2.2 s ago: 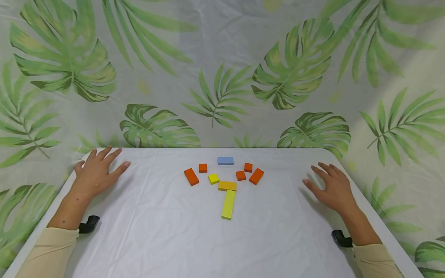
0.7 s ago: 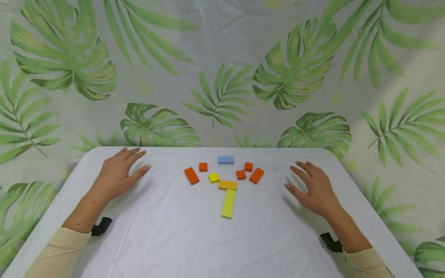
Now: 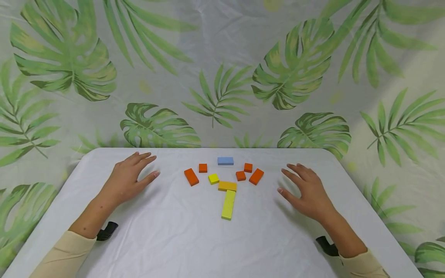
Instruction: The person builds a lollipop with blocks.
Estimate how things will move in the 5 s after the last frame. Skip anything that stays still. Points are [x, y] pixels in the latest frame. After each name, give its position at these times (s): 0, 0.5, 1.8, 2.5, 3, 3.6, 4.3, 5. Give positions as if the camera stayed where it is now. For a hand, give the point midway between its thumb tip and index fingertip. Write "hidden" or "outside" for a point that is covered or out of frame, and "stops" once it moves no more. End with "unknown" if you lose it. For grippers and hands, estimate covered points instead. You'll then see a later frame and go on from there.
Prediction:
left hand: [161, 165] [167, 168] [196, 178] [213, 182] [226, 188] [233, 195] [234, 197] [231, 191]
right hand: [283, 180] [278, 182] [248, 199] [232, 215] [231, 217] [231, 216] [232, 219] [232, 220]

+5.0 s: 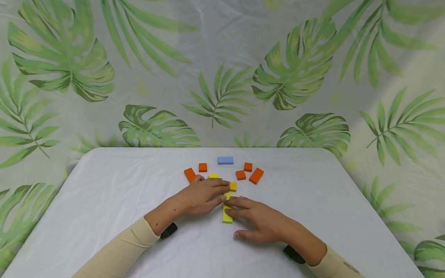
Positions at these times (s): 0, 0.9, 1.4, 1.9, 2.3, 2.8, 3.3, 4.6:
long pale yellow block: [228, 208] [226, 213] [226, 215] [225, 217] [225, 219] stops
left hand: [231, 192] [230, 191] [230, 191] [230, 191] [230, 191] [230, 192] [230, 193] [228, 201]
right hand: [232, 221] [231, 227] [230, 230] [230, 231] [231, 234] stops

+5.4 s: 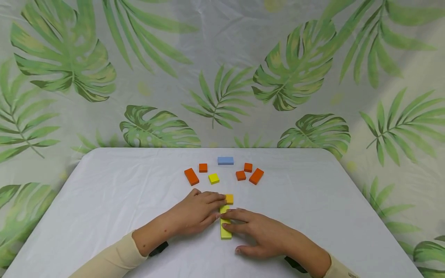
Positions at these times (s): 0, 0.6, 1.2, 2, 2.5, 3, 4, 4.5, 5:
left hand: [226, 207] [227, 210] [227, 211] [226, 214] [226, 216] stops

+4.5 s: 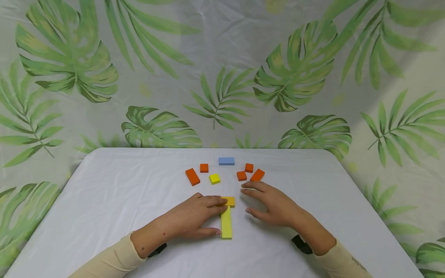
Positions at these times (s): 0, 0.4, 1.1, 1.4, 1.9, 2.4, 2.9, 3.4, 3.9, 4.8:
small red-orange square block: [242, 176] [242, 176] [242, 176] [241, 176] [241, 176] [240, 178] [237, 181] [234, 184] [232, 187] [230, 191]
right hand: [246, 200] [249, 191] [245, 185] [246, 184] [245, 185] [243, 188] [241, 191] [238, 193] [236, 196] [234, 201]

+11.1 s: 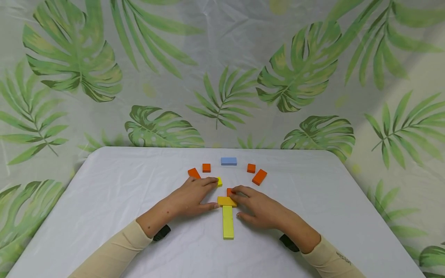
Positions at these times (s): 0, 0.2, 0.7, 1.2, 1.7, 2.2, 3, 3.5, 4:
small yellow square block: [217, 182] [218, 183] [220, 188] [222, 191] stops
left hand: [222, 194] [222, 195] [223, 199] [224, 203] [225, 204] [225, 208] [225, 208] [224, 204] [223, 202]

